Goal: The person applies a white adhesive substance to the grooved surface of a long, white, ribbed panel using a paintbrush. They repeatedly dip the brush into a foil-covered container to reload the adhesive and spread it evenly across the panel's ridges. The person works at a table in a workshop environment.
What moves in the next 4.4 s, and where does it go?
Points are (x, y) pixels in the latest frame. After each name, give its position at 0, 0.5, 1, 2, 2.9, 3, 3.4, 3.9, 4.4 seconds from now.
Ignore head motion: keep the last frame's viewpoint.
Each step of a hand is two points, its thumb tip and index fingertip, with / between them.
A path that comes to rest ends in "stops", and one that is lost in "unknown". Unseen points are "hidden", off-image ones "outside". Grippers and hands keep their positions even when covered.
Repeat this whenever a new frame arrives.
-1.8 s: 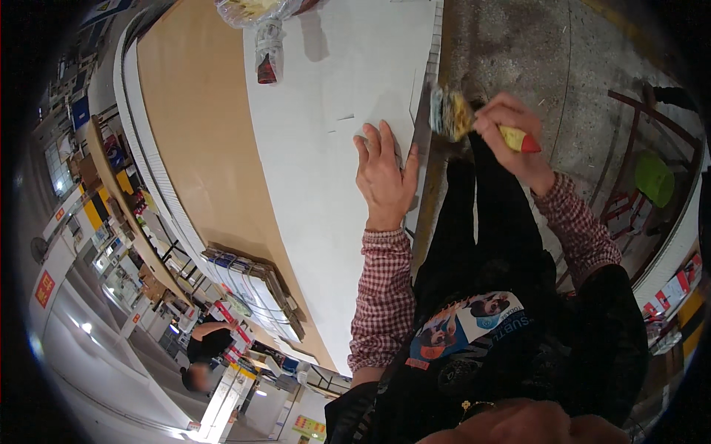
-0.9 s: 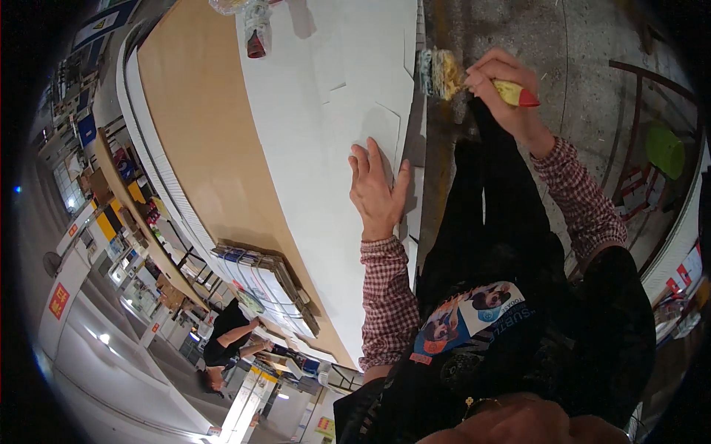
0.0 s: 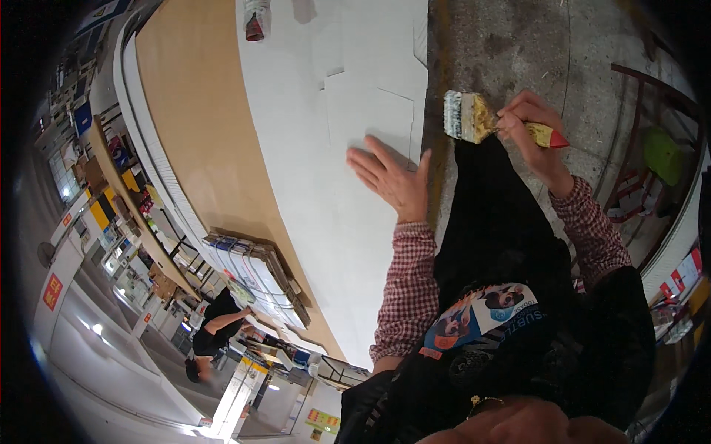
paintbrush with yellow, red-tipped handle: (492, 123) (474, 98) (463, 134) (460, 181) (468, 217) (466, 217) (449, 225) (446, 244) (455, 245)
left hand: (426, 155)/(367, 139) (405, 184)/(368, 161) (405, 180)/(369, 158) (400, 213)/(370, 189) (415, 225)/(372, 213) (410, 231)/(372, 215) (397, 239)/(370, 216) (405, 232)/(371, 213) (402, 257)/(371, 242)
right hand: (505, 118)/(504, 126) (486, 102)/(485, 104) (470, 142)/(472, 140) (464, 183)/(465, 180) (477, 218)/(475, 218) (474, 219)/(473, 217) (451, 228)/(454, 225) (451, 243)/(453, 242) (462, 248)/(462, 246)

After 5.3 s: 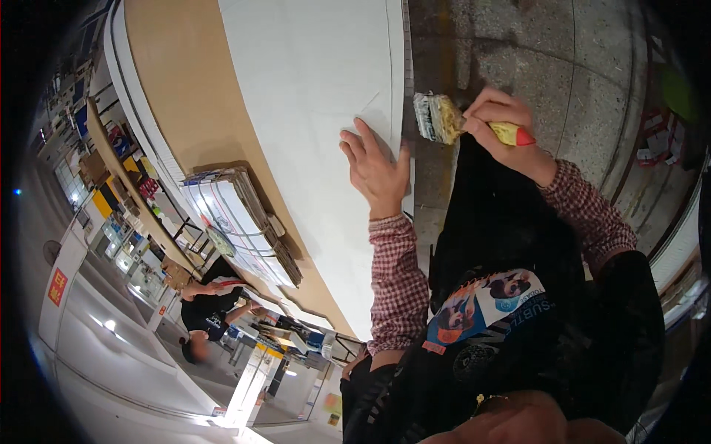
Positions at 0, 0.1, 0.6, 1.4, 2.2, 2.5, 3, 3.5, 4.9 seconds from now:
paintbrush with yellow, red-tipped handle: (462, 123) (474, 120) (454, 110) (449, 187) (439, 204) (437, 193) (457, 221) (435, 214) hidden
left hand: (402, 142)/(354, 121) (416, 147)/(358, 137) (394, 183)/(357, 163) (404, 172)/(357, 159) (392, 213)/(362, 194) (392, 211)/(362, 193) (413, 214)/(367, 212) (394, 234)/(366, 216) (386, 223)/(359, 229)
right hand: (466, 120)/(469, 122) (480, 124)/(484, 125) (458, 113)/(459, 112) (454, 188)/(457, 185) (442, 206)/(445, 203) (439, 199)/(442, 197) (461, 223)/(464, 222) (438, 220)/(439, 218) unknown

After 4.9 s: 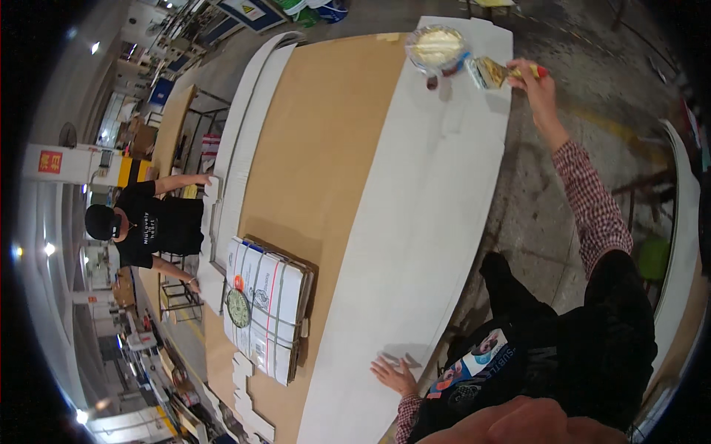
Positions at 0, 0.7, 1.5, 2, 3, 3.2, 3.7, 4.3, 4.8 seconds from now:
paintbrush with yellow, red-tipped handle: (503, 72) (434, 44) (428, 37) (515, 76) (457, 384) (456, 379) (458, 363) (465, 374) (456, 364)
left hand: (405, 358)/(382, 356) (404, 351)/(388, 354) (404, 355)/(390, 355) (408, 355)/(388, 347) (409, 386)/(389, 369) (405, 386)/(390, 369) (401, 387)/(389, 368) (421, 373)/(397, 359) (409, 379)/(396, 360)
right hand: (518, 64)/(511, 64) (426, 42)/(429, 38) (425, 37)/(425, 32) (547, 67)/(535, 65) (469, 381)/(465, 383) (466, 377)/(461, 379) (471, 359)/(466, 360) (474, 370)/(470, 371) (463, 359)/(458, 363)

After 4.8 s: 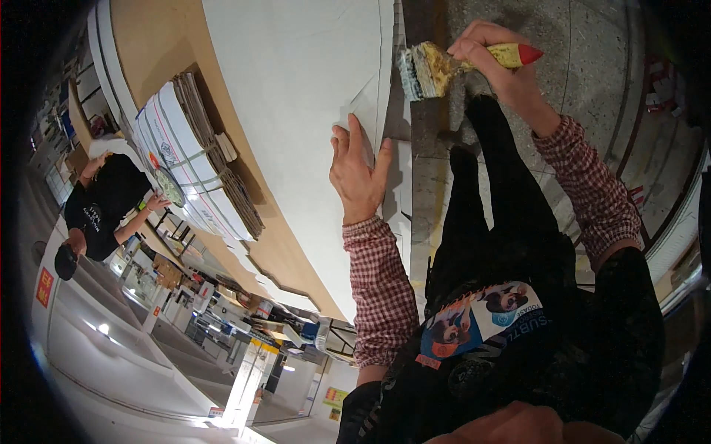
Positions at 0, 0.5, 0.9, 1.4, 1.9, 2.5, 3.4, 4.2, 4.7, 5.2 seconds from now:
paintbrush with yellow, red-tipped handle: (458, 65) (453, 91) (451, 71) (476, 110) (449, 115) (445, 156) (445, 150) (450, 208) (459, 167) (442, 200)
left hand: (388, 142)/(351, 117) (390, 142)/(351, 118) (389, 139)/(350, 116) (415, 166)/(355, 161) (390, 190)/(356, 166) (388, 186)/(355, 165) (388, 214)/(357, 191) (403, 199)/(358, 187) (394, 227)/(363, 210) (388, 234)/(362, 213)
right hand: (467, 48)/(462, 62) (463, 71)/(455, 82) (464, 54)/(457, 61) (492, 91)/(483, 97) (462, 100)/(456, 108) (450, 144)/(448, 150) (455, 139)/(450, 141) (457, 199)/(455, 201) (474, 158)/(469, 158) (450, 193)/(448, 194)

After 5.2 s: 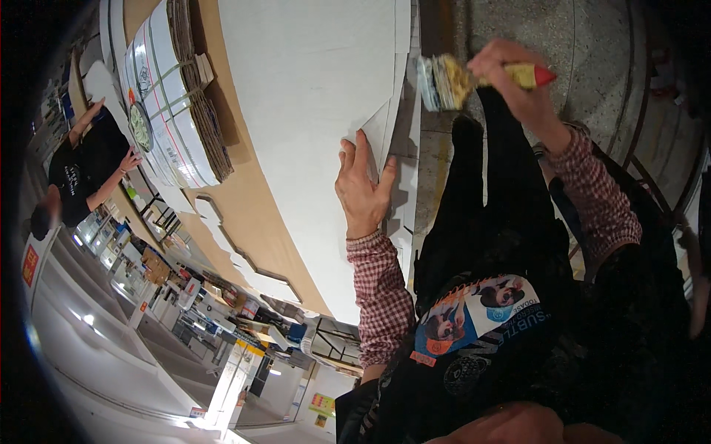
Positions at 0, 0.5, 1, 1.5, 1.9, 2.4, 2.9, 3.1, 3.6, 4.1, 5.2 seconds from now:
paintbrush with yellow, red-tipped handle: (473, 80) (466, 117) (465, 144) (478, 136) (464, 128) (454, 159) (507, 160) (509, 174) (458, 175) (449, 171) (439, 209)
left hand: (392, 160)/(358, 134) (396, 157)/(359, 130) (402, 152)/(358, 127) (413, 185)/(360, 170) (395, 190)/(360, 169) (396, 187)/(359, 167) (414, 192)/(361, 188) (407, 199)/(361, 188) (392, 207)/(360, 187) (393, 210)/(361, 190) (390, 233)/(361, 213)
right hand: (485, 65)/(481, 73) (473, 102)/(469, 106) (474, 128)/(473, 135) (490, 119)/(485, 128) (479, 119)/(471, 121) (462, 152)/(459, 154) (544, 167)/(526, 161) (545, 184)/(530, 178) (472, 171)/(465, 171) (463, 166)/(457, 167) (445, 208)/(445, 208)

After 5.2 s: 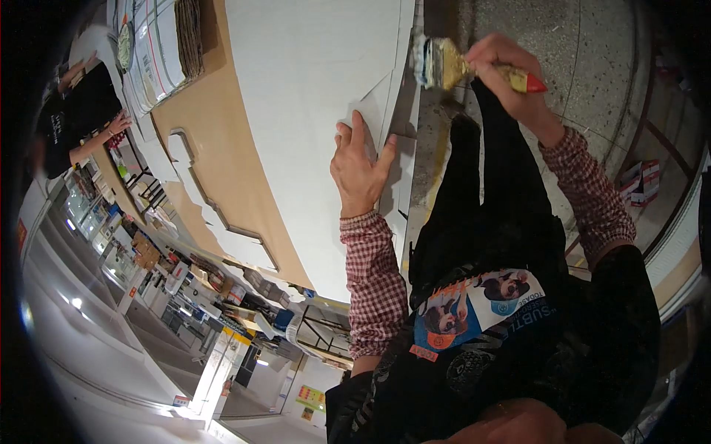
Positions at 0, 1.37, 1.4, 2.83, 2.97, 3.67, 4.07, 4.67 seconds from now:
paintbrush with yellow, red-tipped handle: (469, 69) (452, 110) (451, 114) (438, 174) (443, 182) (448, 212) (433, 200) (431, 234)
left hand: (393, 139)/(355, 115) (389, 172)/(353, 148) (389, 172)/(354, 148) (384, 211)/(354, 190) (382, 211)/(353, 191) (401, 216)/(357, 208) (384, 234)/(356, 212) (390, 226)/(355, 209)
right hand: (477, 66)/(477, 68) (463, 111)/(461, 112) (461, 115)/(459, 117) (447, 171)/(444, 170) (449, 180)/(448, 180) (455, 213)/(457, 213) (440, 204)/(439, 204) (437, 235)/(437, 234)

